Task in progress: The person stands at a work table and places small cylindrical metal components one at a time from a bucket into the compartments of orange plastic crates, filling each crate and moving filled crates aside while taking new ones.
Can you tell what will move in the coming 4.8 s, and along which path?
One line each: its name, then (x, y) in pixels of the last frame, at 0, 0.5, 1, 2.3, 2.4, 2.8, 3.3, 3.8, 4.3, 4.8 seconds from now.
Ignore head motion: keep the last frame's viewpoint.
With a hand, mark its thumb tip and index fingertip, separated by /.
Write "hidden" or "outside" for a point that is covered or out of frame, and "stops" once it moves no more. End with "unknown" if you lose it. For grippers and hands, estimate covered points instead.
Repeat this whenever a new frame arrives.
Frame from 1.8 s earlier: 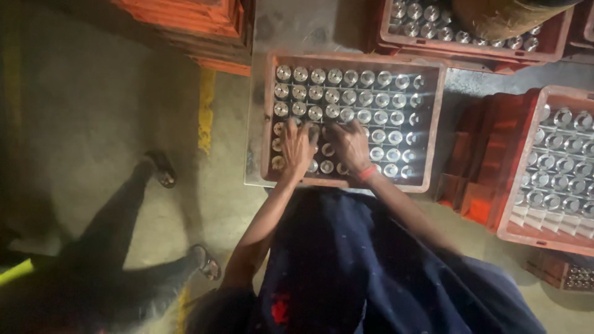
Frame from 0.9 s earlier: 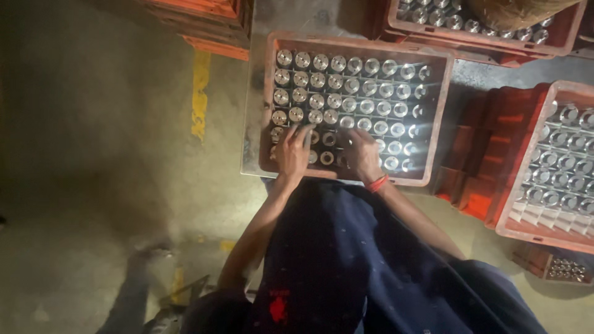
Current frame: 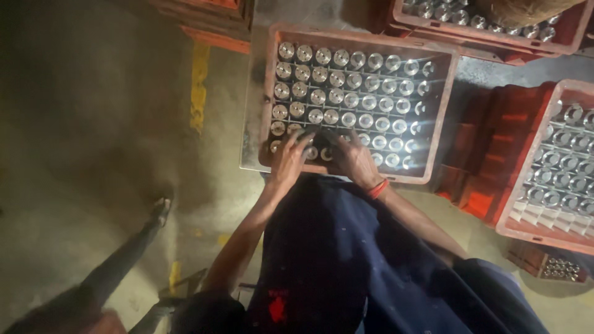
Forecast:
shiny metal cylinder: (311, 152) (312, 150) (311, 139) hidden hidden hidden hidden hidden hidden hidden
shiny metal cylinder: (327, 154) (330, 151) (353, 144) hidden hidden hidden hidden hidden hidden hidden
shiny metal cylinder: hidden hidden hidden (383, 67) (397, 63) (377, 70) (369, 61) hidden hidden hidden
shiny metal cylinder: hidden hidden hidden hidden hidden hidden (366, 81) (381, 90) (364, 82) hidden
shiny metal cylinder: hidden hidden hidden hidden hidden hidden hidden hidden (362, 100) (379, 115)
left hand: (310, 148)/(311, 132) (309, 150)/(314, 142) (320, 150)/(315, 133) (363, 58)/(354, 49) (361, 51)/(355, 44) (352, 78)/(354, 56) (357, 78)/(346, 69) (349, 90)/(344, 78) (347, 100)/(340, 86) (336, 90)/(338, 86)
right hand: (332, 154)/(335, 134) (320, 157)/(322, 148) (344, 150)/(349, 131) (379, 57)/(386, 46) (420, 47)/(416, 38) (373, 73)/(381, 55) (361, 79)/(363, 72) (371, 93)/(387, 77) (358, 102)/(361, 96) (374, 109)/(380, 96)

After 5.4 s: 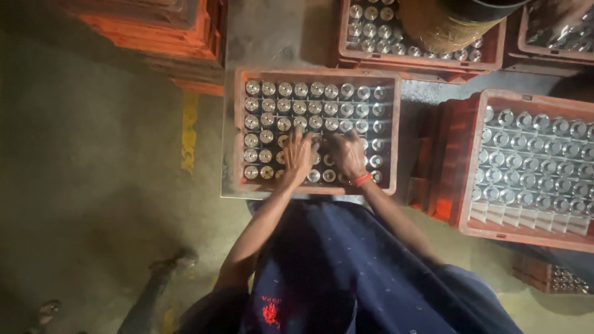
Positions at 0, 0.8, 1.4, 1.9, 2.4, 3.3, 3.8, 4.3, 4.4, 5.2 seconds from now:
shiny metal cylinder: hidden (331, 157) (360, 154) (344, 154) (340, 147) hidden hidden hidden hidden hidden
shiny metal cylinder: hidden hidden hidden hidden hidden hidden (361, 93) (397, 92) (382, 106) (364, 94)
left hand: (317, 144)/(311, 132) (317, 159)/(317, 148) (306, 145)/(313, 142) (314, 172)/(317, 160) (315, 177)/(314, 173) (309, 162)/(309, 156) (351, 93)/(340, 86) (333, 74)/(341, 73) (342, 82)/(347, 89) (354, 111)/(344, 107)
right hand: (329, 147)/(327, 138) (348, 161)/(343, 147) (363, 146)/(362, 138) (347, 168)/(345, 155) (336, 181)/(332, 171) (348, 172)/(342, 150) (357, 94)/(362, 83) (395, 87)/(391, 85) (376, 99)/(378, 91) (377, 112)/(377, 104)

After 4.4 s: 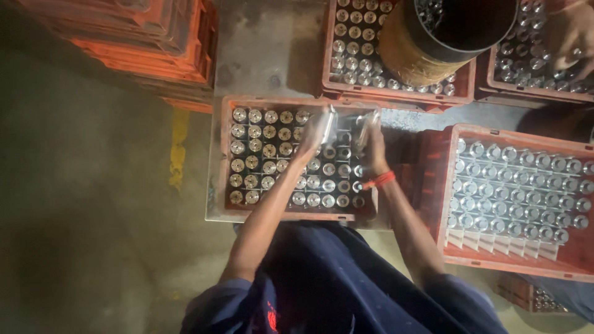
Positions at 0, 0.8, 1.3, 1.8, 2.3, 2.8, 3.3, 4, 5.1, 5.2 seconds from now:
shiny metal cylinder: (365, 132) (348, 121) hidden hidden hidden hidden hidden hidden hidden hidden
shiny metal cylinder: hidden hidden hidden (345, 153) (355, 161) (344, 150) hidden hidden hidden hidden
left hand: (327, 109)/(332, 114) (339, 135)/(330, 131) (328, 145)/(329, 128) (333, 153)/(325, 146) (329, 156)/(325, 148) (331, 172)/(322, 156) (333, 167)/(326, 154) (325, 177)/(327, 161) (325, 196)/(329, 182) (323, 197)/(330, 187)
right hand: (359, 125)/(362, 118) (360, 138)/(360, 130) (348, 150)/(358, 133) (340, 154)/(343, 152) (351, 160)/(356, 152) (342, 170)/(348, 169) (344, 167)/(342, 154) (348, 184)/(350, 166) (350, 197)/(355, 182) (353, 199)/(352, 184)

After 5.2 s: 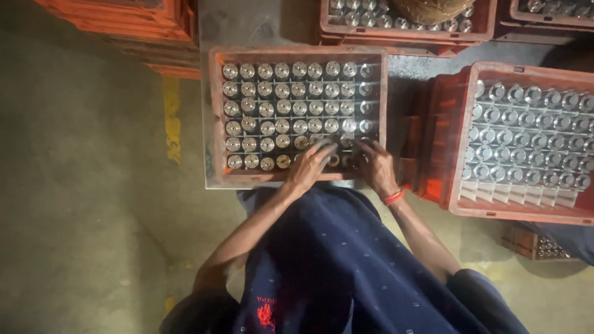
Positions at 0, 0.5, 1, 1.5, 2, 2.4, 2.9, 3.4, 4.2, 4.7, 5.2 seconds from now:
shiny metal cylinder: (348, 161) (351, 160) (360, 158) (348, 159) hidden hidden hidden hidden hidden hidden hidden
shiny metal cylinder: hidden hidden hidden hidden (363, 125) (351, 122) (352, 134) hidden hidden hidden hidden
shiny metal cylinder: hidden hidden hidden hidden (370, 147) (387, 153) (375, 159) hidden hidden hidden hidden
shiny metal cylinder: hidden hidden hidden hidden hidden hidden hidden hidden hidden (346, 71) (361, 62)
shiny metal cylinder: hidden hidden hidden hidden hidden hidden hidden hidden hidden (365, 91) (383, 96)
left hand: (328, 158)/(334, 147) (340, 177)/(334, 156) (334, 167)/(331, 150) (354, 143)/(362, 133) (361, 137)/(364, 130) (354, 111)/(360, 118) (359, 136)/(364, 128) (372, 107)/(366, 95) (362, 102)/(369, 93) (363, 75)/(356, 61) (357, 52)/(355, 43)
right hand: (359, 157)/(357, 142) (357, 166)/(351, 154) (356, 167)/(361, 145) (367, 166)/(359, 157) (367, 164)/(365, 153) (385, 155)/(385, 151) (373, 157)/(375, 147) (366, 127)/(367, 118) (361, 144)/(365, 125) (359, 93)/(364, 78) (402, 82)/(390, 91)

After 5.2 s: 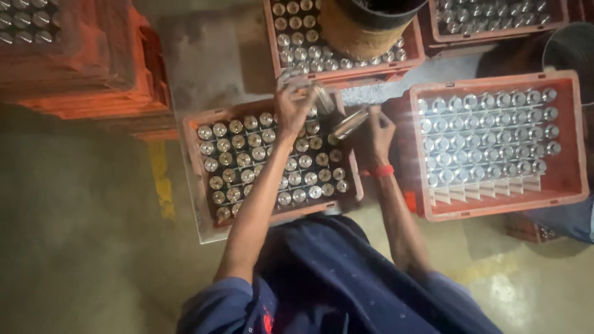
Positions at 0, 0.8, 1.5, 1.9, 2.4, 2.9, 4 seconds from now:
shiny metal cylinder: (350, 123) (330, 113) hidden hidden hidden hidden hidden
left hand: (316, 92)/(314, 84) (285, 134)/(285, 126) (203, 194)/(192, 189) (217, 172)/(210, 178) (209, 193)/(198, 185) (210, 197)/(199, 192) (211, 177)/(197, 174)
right hand: (362, 108)/(354, 118) (343, 138)/(356, 119) (342, 98)/(363, 61) (376, 13)/(381, 4) (354, 1)/(346, 13) outside outside

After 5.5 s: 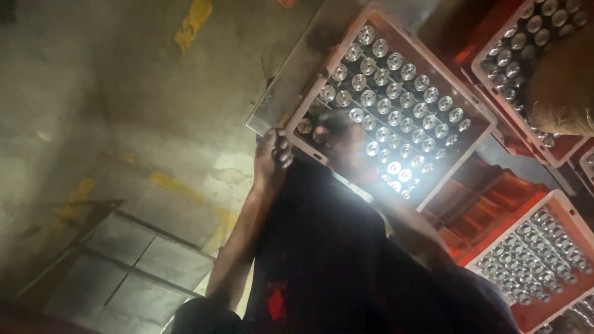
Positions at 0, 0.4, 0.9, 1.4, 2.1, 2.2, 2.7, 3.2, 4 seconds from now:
handful of small metal parts: (282, 150) (283, 146) (285, 146) (284, 143) (285, 152) (289, 157) (266, 158) (271, 126) (280, 117)
left hand: (273, 132)/(281, 134) (269, 131)/(281, 133) (272, 131)/(283, 134) (278, 129)/(282, 128) (289, 139)/(289, 128) (295, 148)/(291, 133) (259, 141)/(267, 145) (274, 110)/(279, 111) (286, 100)/(289, 102)
right hand: (320, 128)/(321, 119) (311, 127)/(304, 114) (329, 121)/(333, 111) (323, 108)/(320, 103) (317, 125)/(318, 116) (306, 148)/(303, 140) (324, 117)/(326, 111) (336, 105)/(340, 100) (331, 73)/(334, 68)

